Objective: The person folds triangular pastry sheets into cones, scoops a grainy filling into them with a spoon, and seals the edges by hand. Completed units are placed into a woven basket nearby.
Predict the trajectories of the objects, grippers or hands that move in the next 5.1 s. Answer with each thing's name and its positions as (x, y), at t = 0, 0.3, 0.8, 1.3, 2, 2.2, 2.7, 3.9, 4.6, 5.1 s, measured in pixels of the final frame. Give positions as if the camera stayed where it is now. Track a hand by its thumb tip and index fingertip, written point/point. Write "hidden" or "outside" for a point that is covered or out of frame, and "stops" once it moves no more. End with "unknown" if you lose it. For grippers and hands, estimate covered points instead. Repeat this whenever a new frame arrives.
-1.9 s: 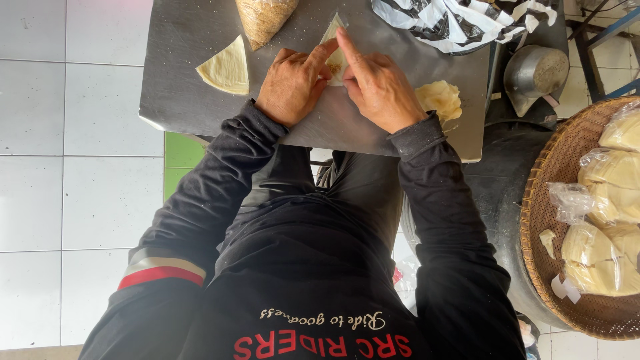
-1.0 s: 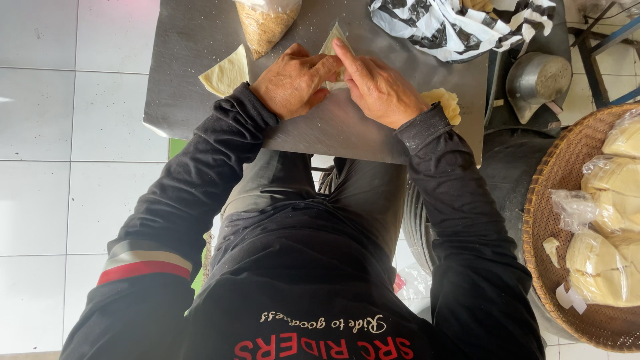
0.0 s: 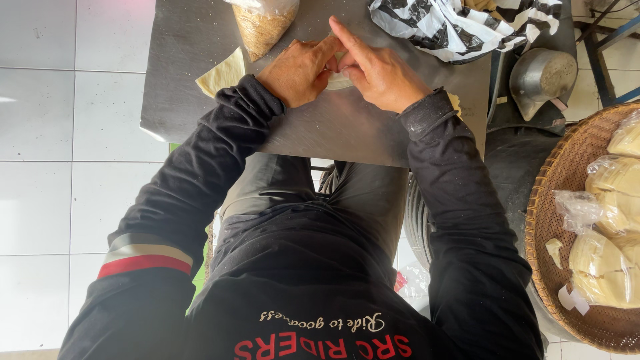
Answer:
left hand: (324, 73)/(339, 51) (326, 70)/(337, 39) (329, 73)/(327, 73) (330, 78)/(329, 74) (329, 70)/(331, 68) (328, 70)/(328, 68) (330, 70)/(332, 65) (331, 67)/(333, 57) (332, 63)/(333, 57) (333, 59)/(331, 54)
right hand: (347, 72)/(334, 17) (345, 70)/(333, 12) (349, 70)/(331, 20) (344, 75)/(333, 24) (343, 73)/(323, 27) (343, 72)/(324, 25) (340, 73)/(321, 29) (346, 66)/(325, 31) (342, 67)/(330, 31) (341, 72)/(334, 33)

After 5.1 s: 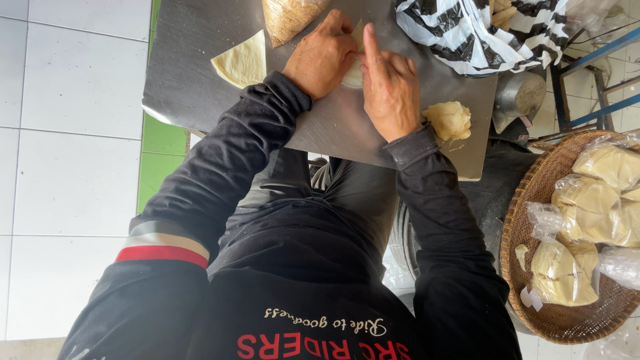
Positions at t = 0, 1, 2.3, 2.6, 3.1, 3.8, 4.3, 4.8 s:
left hand: (356, 52)/(354, 46) (342, 100)/(343, 84) (337, 97)/(339, 88) (338, 90)/(335, 80) (280, 6)/outside outside (307, 36)/outside (297, 36)/outside
right hand: (365, 67)/(373, 27) (384, 45)/outside outside outside outside outside outside outside

